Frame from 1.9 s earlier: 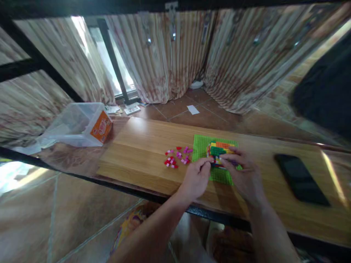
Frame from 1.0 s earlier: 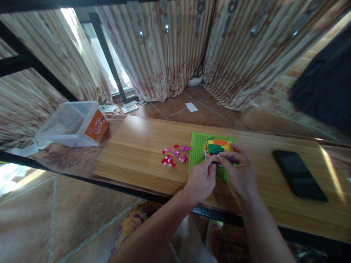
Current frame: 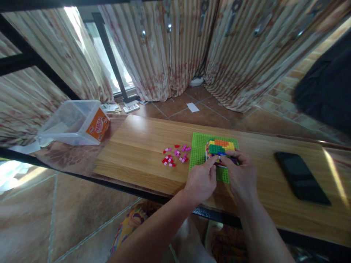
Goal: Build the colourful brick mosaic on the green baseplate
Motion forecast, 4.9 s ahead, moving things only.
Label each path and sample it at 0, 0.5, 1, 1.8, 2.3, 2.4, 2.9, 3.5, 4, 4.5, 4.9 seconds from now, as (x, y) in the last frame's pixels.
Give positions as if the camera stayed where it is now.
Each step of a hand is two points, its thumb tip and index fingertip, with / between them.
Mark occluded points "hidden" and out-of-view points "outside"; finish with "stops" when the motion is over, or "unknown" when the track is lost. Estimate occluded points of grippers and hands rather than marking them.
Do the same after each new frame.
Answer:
handful of small white bricks: hidden hidden (199, 168) hidden hidden hidden hidden hidden (194, 162) (193, 162) (192, 164)
left hand: (215, 167)/(220, 157) (209, 158)/(216, 158) (198, 151)/(206, 154) (209, 161)/(213, 162) (213, 167)/(221, 160) (213, 168)/(222, 160) (214, 168)/(221, 159) (206, 159)/(212, 158) (190, 148)/(200, 147) (192, 148)/(201, 147) (195, 151)/(199, 152)

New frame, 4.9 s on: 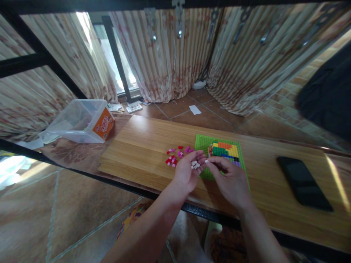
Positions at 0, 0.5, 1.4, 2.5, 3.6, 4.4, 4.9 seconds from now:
small white brick: (207, 161) (210, 157) (218, 156) hidden hidden hidden hidden
left hand: (199, 153)/(203, 153) (214, 157)/(207, 165) (213, 162)/(220, 158) (195, 149)/(209, 154) (191, 144)/(210, 148) (207, 160)/(210, 161) (213, 162)/(218, 161)
right hand: (208, 164)/(205, 163) (212, 161)/(209, 160) (220, 156)/(220, 155) (223, 156)/(223, 152) (204, 167)/(203, 167) (222, 162)/(222, 160) (220, 162)/(220, 160)

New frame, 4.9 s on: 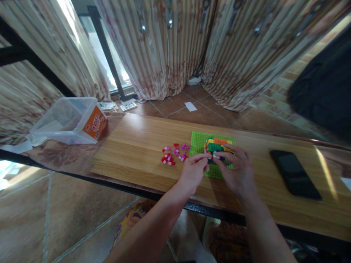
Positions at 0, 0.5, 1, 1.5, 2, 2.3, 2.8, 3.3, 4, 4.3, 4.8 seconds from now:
left hand: (209, 159)/(214, 157) (211, 164)/(220, 158) (212, 165)/(218, 158) (216, 157)/(213, 163) (220, 158)/(214, 164) (209, 156)/(214, 156) (213, 162)/(220, 157) (214, 164)/(220, 155) (195, 143)/(210, 150) (198, 143)/(211, 154) (206, 157)/(211, 154)
right hand: (216, 158)/(215, 156) (216, 157)/(214, 156) (216, 157)/(214, 156) (213, 161)/(213, 158) (218, 160)/(214, 158) (222, 156)/(220, 156) (218, 155)/(219, 153) (218, 153)/(219, 153) (218, 155)/(218, 151) (200, 162)/(195, 160) (220, 157)/(218, 156)

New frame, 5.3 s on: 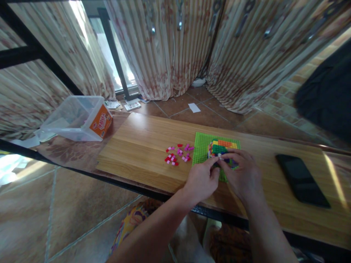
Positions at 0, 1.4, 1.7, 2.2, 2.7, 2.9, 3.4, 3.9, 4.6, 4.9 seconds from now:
left hand: (218, 170)/(222, 159) (190, 143)/(204, 149) (189, 142)/(210, 147) (197, 147)/(206, 153) (214, 159)/(222, 157) (215, 161)/(224, 158) (216, 163)/(219, 155) (215, 164)/(218, 156) (214, 165)/(220, 156) (214, 165)/(221, 155)
right hand: (220, 158)/(220, 159) (223, 158)/(221, 156) (208, 163)/(202, 160) (217, 158)/(213, 156) (220, 154)/(216, 154) (219, 154)/(216, 153) (223, 154)/(222, 151) (220, 157)/(221, 154) (221, 153)/(220, 152) (222, 153)/(221, 150)

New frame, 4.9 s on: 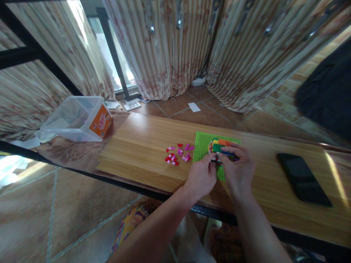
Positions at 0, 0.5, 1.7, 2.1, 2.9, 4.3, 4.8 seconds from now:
small white brick: hidden hidden (226, 153) (217, 155) (218, 154) hidden hidden
left hand: (214, 164)/(221, 155) (214, 159)/(218, 154) (204, 152)/(207, 155) (212, 160)/(219, 156) (214, 166)/(223, 156) (193, 142)/(209, 149) (211, 161)/(216, 159)
right hand: (222, 152)/(222, 150) (225, 152)/(226, 147) (226, 156)/(224, 153) (220, 156)/(218, 156) (222, 154)/(221, 153) (202, 166)/(198, 166) (220, 158)/(217, 157)

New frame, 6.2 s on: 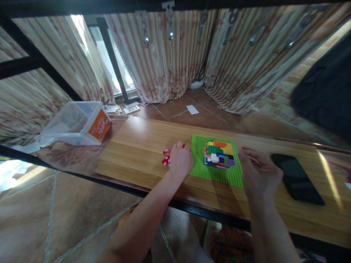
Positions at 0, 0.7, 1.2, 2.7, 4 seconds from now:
left hand: (188, 151)/(190, 150) (206, 155)/(208, 155) (216, 157)/(210, 154) (201, 145)/(201, 147) (178, 169)/(170, 147)
right hand: (242, 153)/(240, 152) (243, 152)/(240, 152) (243, 153)/(241, 153) (250, 157)/(244, 155) unknown

